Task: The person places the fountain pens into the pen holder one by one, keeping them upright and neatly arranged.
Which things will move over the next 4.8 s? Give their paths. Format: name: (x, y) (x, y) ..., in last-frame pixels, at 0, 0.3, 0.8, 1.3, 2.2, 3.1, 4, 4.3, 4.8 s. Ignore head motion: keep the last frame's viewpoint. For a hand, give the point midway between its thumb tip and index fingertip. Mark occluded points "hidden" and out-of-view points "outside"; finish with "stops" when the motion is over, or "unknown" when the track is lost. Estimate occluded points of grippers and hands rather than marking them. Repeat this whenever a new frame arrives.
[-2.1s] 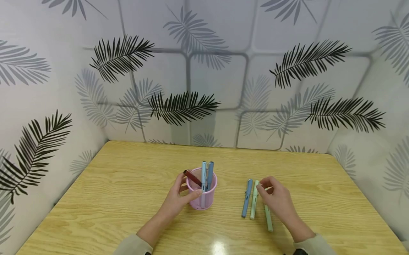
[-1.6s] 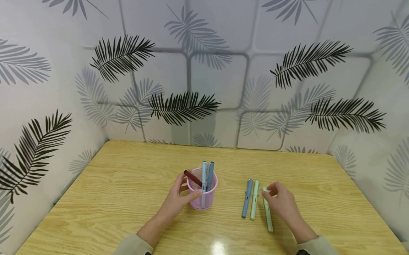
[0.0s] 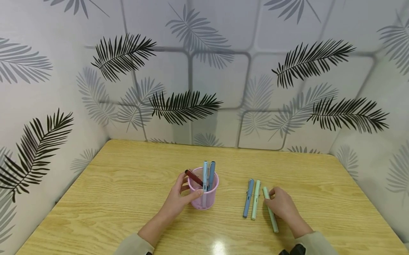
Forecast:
light green fountain pen: (270, 210) (271, 210) (275, 208) (272, 201) (266, 194) (252, 182) (234, 169) (228, 166) (220, 171)
right hand: (264, 192) (265, 192) (267, 188) (266, 183) (262, 175) (251, 167) (236, 159) (231, 157) (224, 160)

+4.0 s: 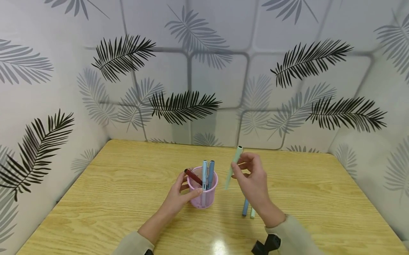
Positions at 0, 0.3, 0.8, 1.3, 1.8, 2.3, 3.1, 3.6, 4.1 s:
light green fountain pen: (233, 168) (227, 165) (218, 170) (215, 175) (213, 179) (207, 179) stops
right hand: (235, 158) (230, 156) (223, 159) (219, 166) (217, 170) (219, 172) (225, 173) (229, 175) (236, 177)

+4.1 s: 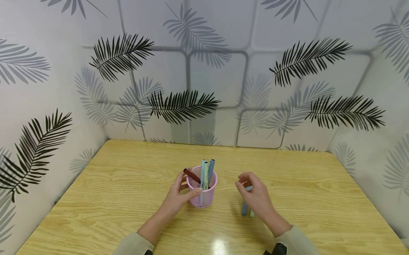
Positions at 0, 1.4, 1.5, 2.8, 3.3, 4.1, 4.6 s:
light green fountain pen: (252, 213) (252, 213) (252, 213) (256, 199) (257, 199) (259, 192) (259, 185)
right hand: (236, 177) (254, 181) (254, 181) (252, 186) (254, 186) (257, 176) (256, 170)

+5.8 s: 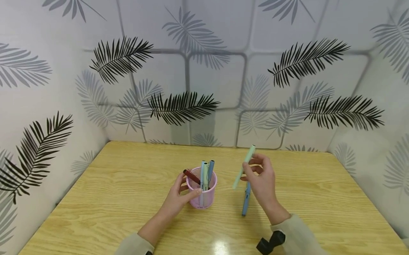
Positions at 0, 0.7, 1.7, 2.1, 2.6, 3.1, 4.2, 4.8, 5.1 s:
light green fountain pen: (243, 167) (232, 162) (217, 172) (212, 179) (203, 188) stops
right hand: (244, 157) (233, 154) (220, 164) (219, 167) (221, 169) (225, 170) (235, 170) (243, 171) (245, 174)

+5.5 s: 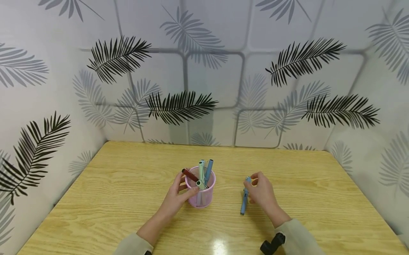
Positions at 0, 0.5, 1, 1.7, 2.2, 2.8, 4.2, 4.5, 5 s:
blue fountain pen: (245, 196) (245, 196) (246, 196) (247, 195) (248, 194) (246, 189) (236, 177) (234, 173) (230, 165)
right hand: (245, 176) (244, 178) (243, 180) (244, 183) (244, 178) (242, 173) (235, 162) (233, 160) (229, 154)

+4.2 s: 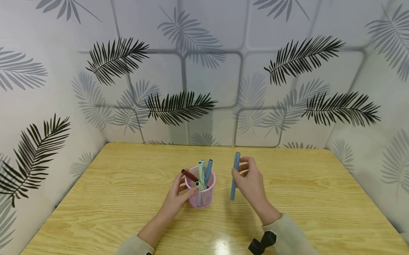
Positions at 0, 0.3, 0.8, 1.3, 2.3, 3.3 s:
blue fountain pen: (235, 176) (232, 173) (227, 165) (219, 159) (208, 171) (207, 178)
right hand: (234, 162) (232, 159) (229, 154) (222, 149) (210, 161) (213, 172)

